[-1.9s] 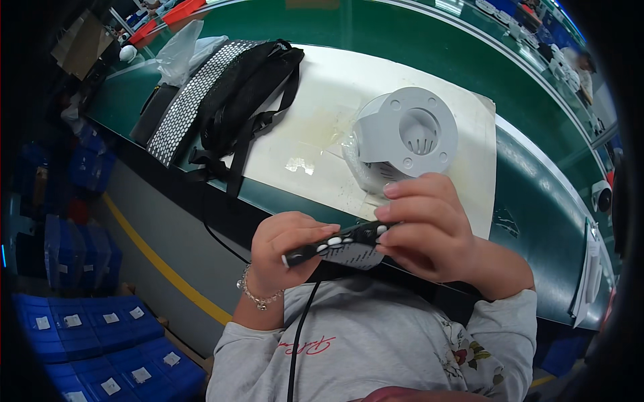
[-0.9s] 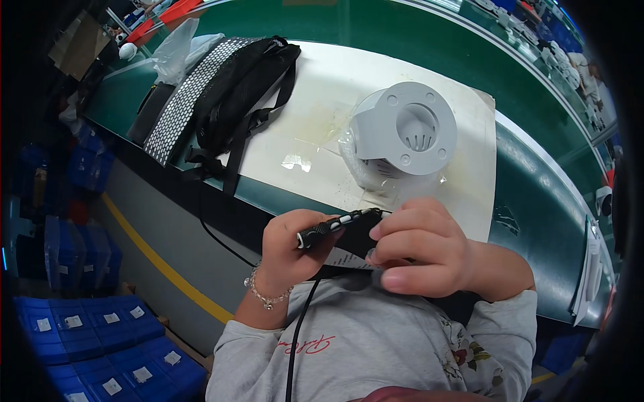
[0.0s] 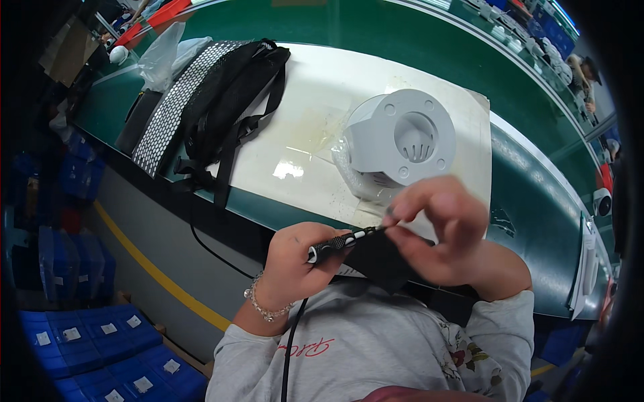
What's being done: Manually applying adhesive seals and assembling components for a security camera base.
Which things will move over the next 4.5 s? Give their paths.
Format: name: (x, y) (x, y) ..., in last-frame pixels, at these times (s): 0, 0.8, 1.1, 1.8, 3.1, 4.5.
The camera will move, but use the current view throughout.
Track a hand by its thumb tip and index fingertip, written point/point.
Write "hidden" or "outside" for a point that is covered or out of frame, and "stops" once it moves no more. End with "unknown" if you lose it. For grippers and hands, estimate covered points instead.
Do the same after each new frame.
black adhesive pad sheet with white printed backing: (367, 256) (395, 235) (396, 236) (397, 237) (392, 239) (383, 236)
small round black pad: hidden (429, 81) (421, 75) (430, 45) (386, 84) (398, 181)
left hand: (343, 248)/(342, 235) (363, 224)/(376, 205) (363, 228)/(376, 206) (366, 228)/(378, 209) (371, 224)/(377, 207) (368, 217)/(377, 201)
right hand: (400, 226)/(429, 192) (439, 116)/(451, 47) (440, 117)/(455, 43) (444, 108)/(482, 30) (406, 126)/(398, 82) (420, 216)/(417, 185)

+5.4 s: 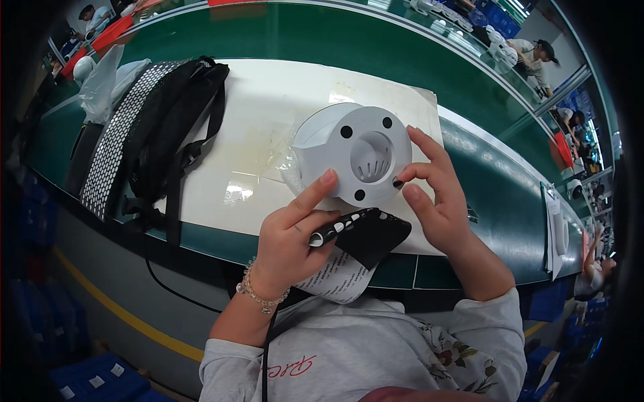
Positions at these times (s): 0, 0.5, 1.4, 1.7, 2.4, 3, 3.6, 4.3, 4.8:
white security camera: (354, 155) (354, 155) (479, 86) (477, 86) (529, 111) stops
black adhesive pad sheet with white printed backing: (354, 248) (353, 247) (349, 253) (349, 253) (214, 154) (242, 147) (236, 161) stops
stack of black sheets with white dots: (115, 136) (115, 136) (115, 136) (115, 136) (115, 136) (115, 136) (115, 136) (122, 127) (130, 107)
left hand: (327, 233)/(333, 218) (326, 229)/(334, 213) (337, 230)/(340, 217) (334, 226)/(333, 213) (204, 68)/(195, 58) (232, 121)/(219, 91) (121, 186)/(107, 162) (120, 176)/(119, 168) (103, 158)/(98, 154)
right hand: (405, 189)/(403, 183) (424, 186)/(419, 149) (461, 97)/(460, 94) (447, 103)/(447, 95) (419, 102)/(417, 91) (416, 101)/(415, 92) (423, 102)/(420, 93) (434, 104)/(431, 98) (432, 105)/(428, 101)

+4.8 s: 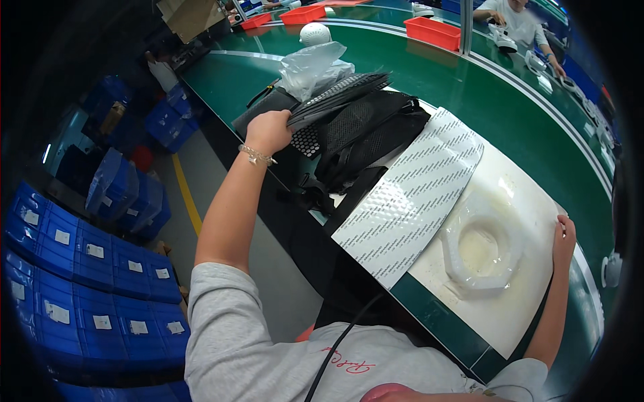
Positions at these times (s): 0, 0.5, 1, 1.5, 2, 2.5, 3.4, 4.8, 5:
stack of black sheets with white dots: (332, 102) (332, 106) (316, 118) (324, 113) (312, 127) stops
left hand: (291, 129)/(287, 122) (301, 143)/(288, 138) (294, 134)/(286, 137) (318, 140)/(312, 135) (267, 124)/(265, 115) (263, 135)/(261, 125) (263, 139)/(266, 118) (258, 125)/(252, 123) (257, 124)/(252, 124)
right hand: (561, 224)/(560, 218) (560, 225)/(559, 220) (562, 225)/(561, 219) (563, 225)/(562, 220) (563, 227)/(562, 222) (567, 232)/(566, 228) stops

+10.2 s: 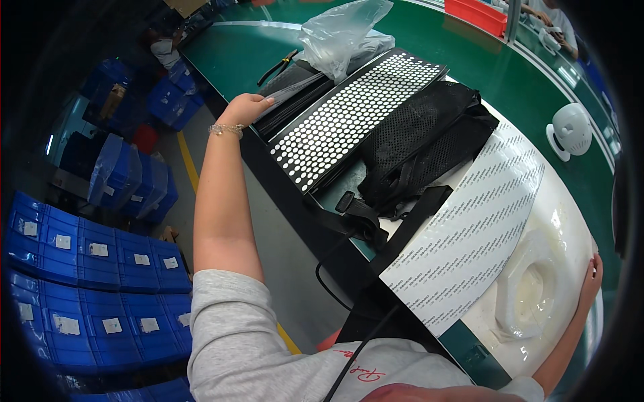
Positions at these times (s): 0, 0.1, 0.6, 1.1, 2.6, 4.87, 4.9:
white security camera: (571, 131) (571, 131) (571, 131) (571, 131) (576, 308) (548, 317) (548, 317)
black adhesive pad sheet with white printed backing: (469, 230) (469, 230) (469, 230) (469, 230) (464, 201) (439, 395) (440, 394)
stack of black adhesive pad sheets: (294, 89) (294, 90) (294, 90) (295, 88) (293, 103) stops
left hand: (273, 101)/(266, 106) (273, 101)/(266, 107) (272, 98)/(265, 104) (271, 98)/(266, 106) (494, 155)/(483, 123) (451, 401)/outside (452, 400)/outside
right hand: (594, 262)/(596, 254) (594, 262)/(596, 254) (593, 264)/(596, 256) (591, 262)/(593, 255) (597, 303)/(591, 288) outside outside

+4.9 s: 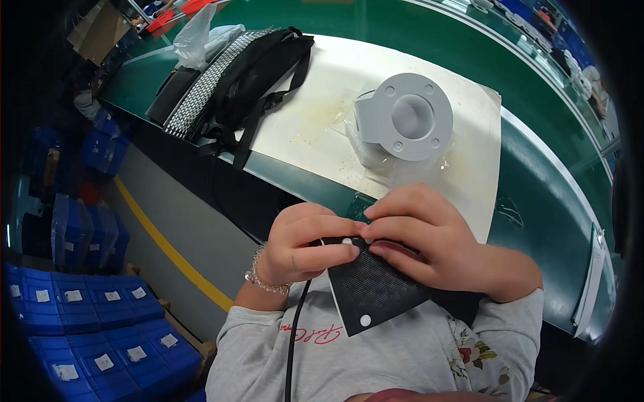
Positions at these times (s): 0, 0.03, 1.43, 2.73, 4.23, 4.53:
black adhesive pad sheet with white printed backing: (372, 281) (372, 280) (371, 239) (401, 236) (422, 253) (425, 251)
small round black pad: hidden hidden hidden (484, 33) (408, 102) (406, 98)
small round black pad: hidden hidden hidden (454, 69) (420, 74) (417, 78)
left hand: (347, 250)/(354, 247) (349, 249)/(356, 246) (345, 227)/(338, 208) (367, 197)/(369, 184) (383, 209)/(395, 190) (383, 209)/(395, 191)
right hand: (384, 251)/(377, 232) (382, 250)/(376, 233) (392, 226)/(401, 179) (454, 103)/(488, 40) (423, 110)/(422, 75) (441, 109)/(418, 81)

